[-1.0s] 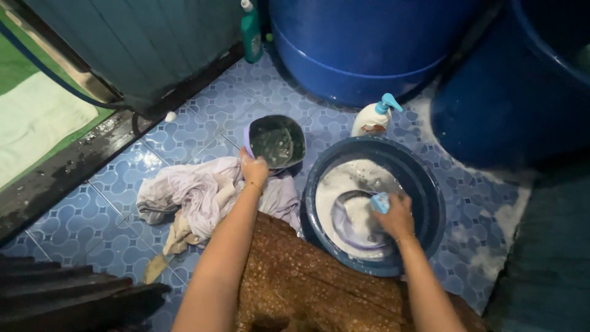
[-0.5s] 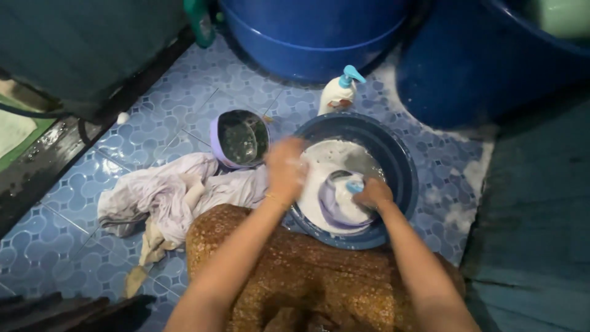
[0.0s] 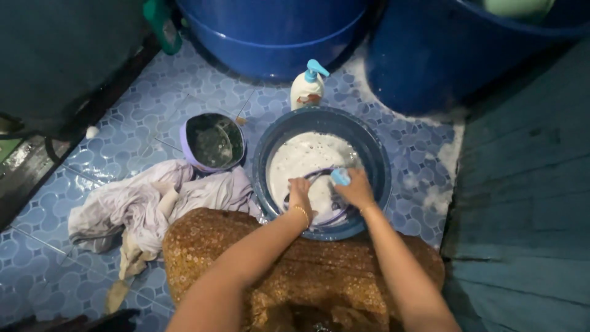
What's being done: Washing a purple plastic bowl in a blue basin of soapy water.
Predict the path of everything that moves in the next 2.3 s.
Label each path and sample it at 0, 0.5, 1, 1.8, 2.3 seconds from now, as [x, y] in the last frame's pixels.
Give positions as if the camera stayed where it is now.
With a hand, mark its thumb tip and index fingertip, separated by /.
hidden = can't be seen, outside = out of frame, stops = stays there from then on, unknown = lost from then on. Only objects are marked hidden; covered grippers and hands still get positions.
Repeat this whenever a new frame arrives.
blue scrub brush: [340, 176] [361, 174] [337, 186] [315, 168] hidden
purple plastic bowl: [321, 196] [327, 205] [339, 179] [334, 154] [335, 148]
pale lavender plastic lid: hidden [328, 190] [299, 174] [289, 161] [289, 161]
left hand: [316, 213]/[304, 184] [333, 170]/[326, 169] [310, 160]/[308, 152] [322, 163]/[311, 167] [313, 156]/[316, 153]
right hand: [336, 183]/[346, 168] [360, 167]/[351, 166] [338, 194]/[349, 177] [316, 176]/[321, 159] [335, 162]/[338, 164]

